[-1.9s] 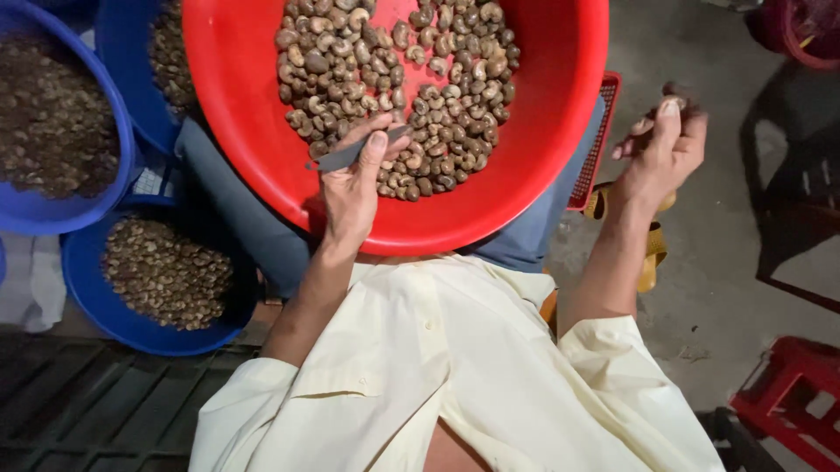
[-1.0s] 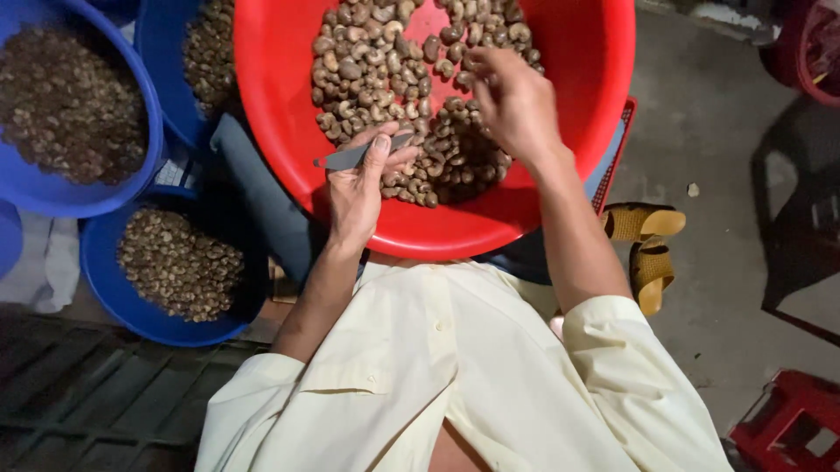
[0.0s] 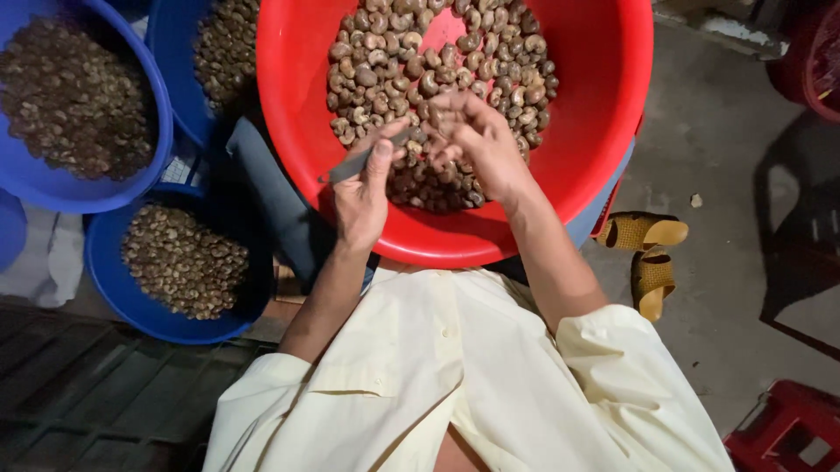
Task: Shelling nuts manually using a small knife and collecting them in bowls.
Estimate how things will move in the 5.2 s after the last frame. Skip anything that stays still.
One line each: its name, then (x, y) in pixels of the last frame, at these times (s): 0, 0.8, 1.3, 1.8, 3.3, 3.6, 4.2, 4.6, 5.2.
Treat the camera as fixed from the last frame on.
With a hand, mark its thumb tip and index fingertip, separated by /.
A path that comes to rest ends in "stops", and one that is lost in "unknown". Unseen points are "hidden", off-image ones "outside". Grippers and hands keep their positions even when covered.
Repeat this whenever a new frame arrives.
small knife: (366, 160) (395, 174) (384, 172) (397, 176) (380, 163) (373, 166) (368, 163) (382, 170) (386, 170)
cashew nut: (444, 119) (451, 143) (447, 155) (457, 159) hidden hidden hidden hidden hidden
cashew nut: hidden hidden hidden hidden hidden hidden (429, 105) (444, 148) (446, 145)
left hand: (386, 147)/(400, 125) (429, 162)/(443, 148) (420, 160)/(435, 150) (434, 167)/(448, 157) (401, 157)/(414, 146) (393, 160)/(403, 147) (393, 154)/(406, 139) (414, 155)/(427, 140) (419, 154)/(433, 143)
right hand: (443, 124)/(434, 102) (461, 157)/(455, 131) (446, 169)/(449, 141) (452, 174)/(457, 141) (557, 87)/(567, 56) (448, 88)/(439, 49) (429, 112)/(430, 102) (439, 161)/(435, 123) (455, 161)/(451, 127)

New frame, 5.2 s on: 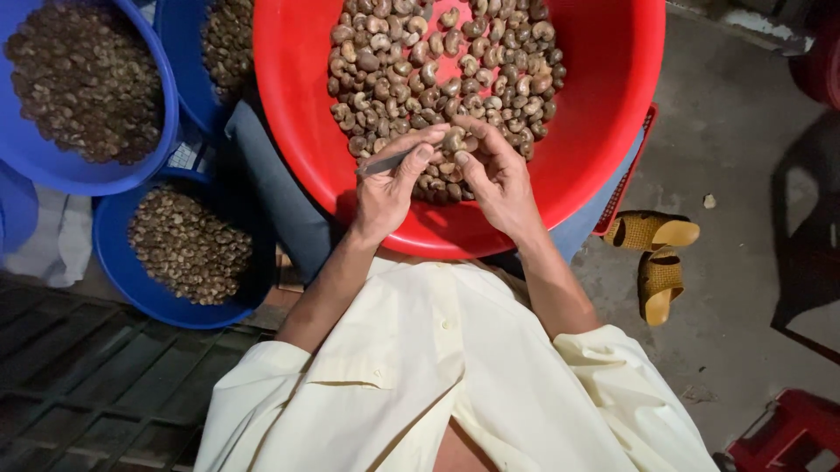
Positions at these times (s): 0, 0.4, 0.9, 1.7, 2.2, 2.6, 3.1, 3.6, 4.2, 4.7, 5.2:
small knife: (392, 161) (393, 165) (399, 164) (401, 172) (400, 168) (394, 151) (387, 152) (380, 162) (374, 166) (378, 165) (388, 172)
cashew nut: (454, 139) (456, 147) (460, 145) (466, 141) (500, 142) hidden hidden hidden hidden hidden hidden
cashew nut: hidden hidden hidden hidden hidden hidden hidden hidden (447, 102) (437, 147) (443, 144)
left hand: (427, 146)/(441, 136) (431, 152)/(444, 140) (433, 153)/(449, 144) (442, 158)/(455, 146) (435, 155)/(448, 140) (417, 144)/(430, 129) (409, 142)/(422, 130) (400, 156)/(414, 143) (396, 156)/(412, 147) (408, 152)/(425, 139) (419, 158)/(431, 145)
right hand: (463, 155)/(460, 121) (456, 167)/(459, 129) (457, 158)/(462, 127) (475, 152)/(460, 134) (505, 149)/(500, 121) (735, 153)/(727, 147) (710, 155)/(723, 143) (478, 62)/(469, 37) (443, 109)/(446, 94) (434, 163)/(448, 134) (437, 160)/(453, 132)

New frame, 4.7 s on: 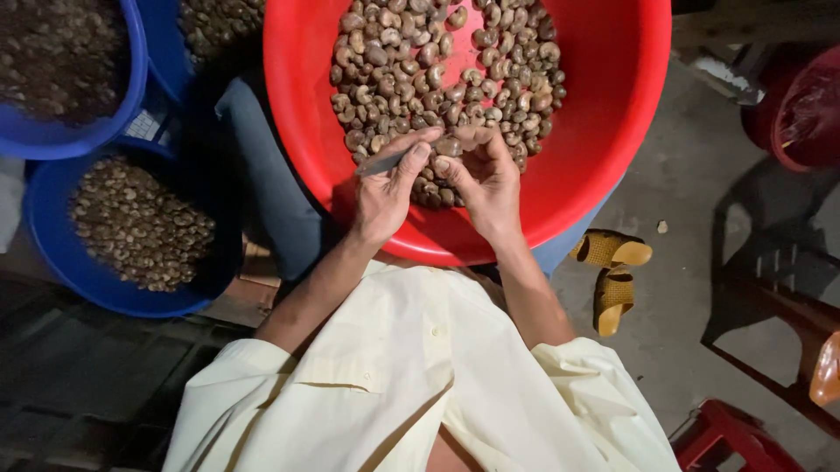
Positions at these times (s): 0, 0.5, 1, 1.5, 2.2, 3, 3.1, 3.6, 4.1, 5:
small knife: (390, 160) (400, 169) (393, 166) (393, 166) (399, 169) (402, 161) (405, 162) (401, 159) (398, 161) (405, 170)
left hand: (424, 150)/(441, 139) (435, 157)/(447, 146) (433, 157)/(446, 145) (430, 155)/(442, 143) (436, 161)/(450, 150) (431, 155)/(450, 147) (433, 156)/(450, 148) (428, 153)/(447, 146) (429, 152)/(442, 140) (441, 162)/(455, 149)
right hand: (443, 163)/(460, 135) (447, 161)/(466, 134) (443, 160)/(463, 136) (434, 164)/(452, 141) (441, 165)/(455, 141) (442, 164)/(458, 139) (444, 165)/(457, 141) (452, 164)/(458, 140) (453, 164)/(458, 137) (461, 158)/(459, 140)

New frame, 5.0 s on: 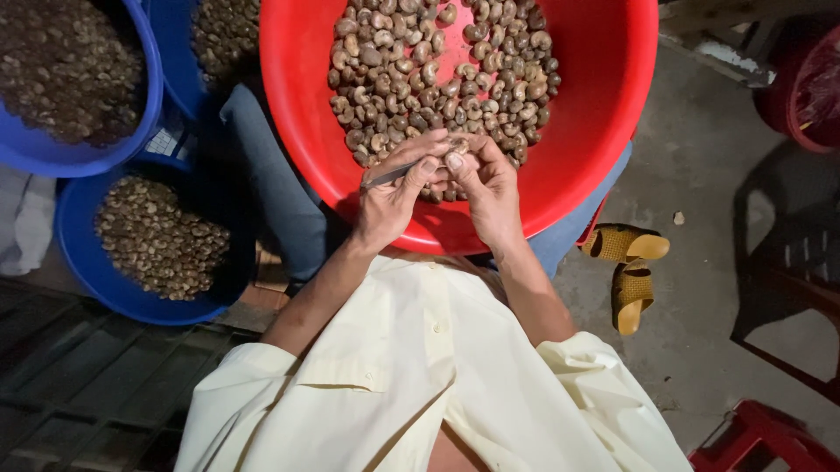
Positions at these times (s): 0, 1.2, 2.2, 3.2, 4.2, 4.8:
left hand: (434, 161)/(447, 148) (422, 154)/(436, 142) (417, 153)/(430, 138) (406, 154)/(419, 143) (413, 153)/(425, 141) (414, 155)/(425, 139)
right hand: (456, 158)/(454, 140) (456, 161)/(459, 152) (641, 171)/(640, 169) (432, 94)/(444, 76) (439, 159)/(442, 133) (435, 163)/(443, 132)

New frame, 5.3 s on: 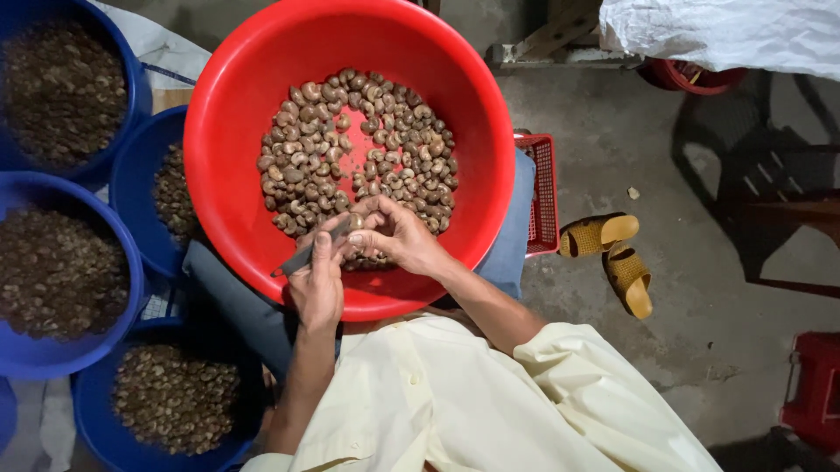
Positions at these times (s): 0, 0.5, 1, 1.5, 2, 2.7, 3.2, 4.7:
left hand: (325, 235)/(336, 220) (322, 237)/(333, 222) (328, 240)/(337, 227) (322, 239)/(331, 225) (316, 237)/(327, 222) (306, 238)/(316, 222) (318, 235)/(325, 221) (310, 235)/(317, 221)

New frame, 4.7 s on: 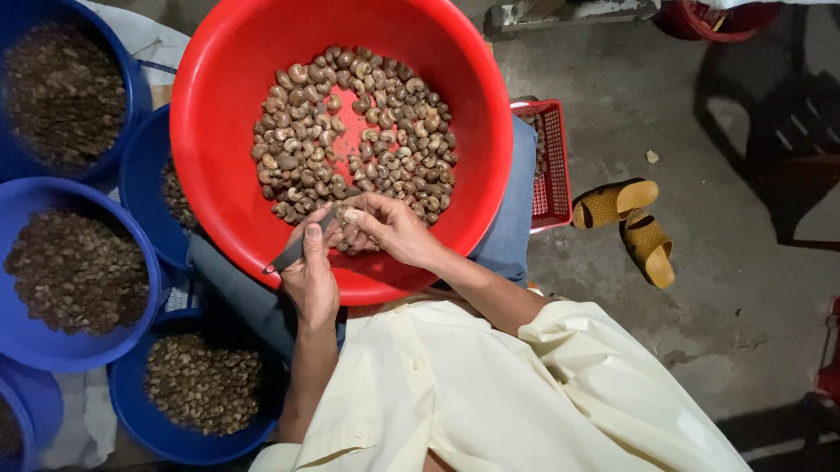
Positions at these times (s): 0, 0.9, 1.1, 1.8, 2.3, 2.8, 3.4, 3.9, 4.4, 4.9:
cashew nut: (344, 212) (343, 211) (344, 214) (341, 214) (345, 207) (345, 208) (351, 206) (353, 205) (358, 211) (567, 126)
right hand: (353, 217)/(344, 209) (352, 218)/(348, 210) (348, 222)/(346, 201) (346, 225)/(343, 202) (350, 215)/(345, 191) (349, 221)/(342, 198) (353, 222)/(346, 193) (353, 230)/(347, 196) (357, 231)/(348, 197) (566, 132)/(569, 110)

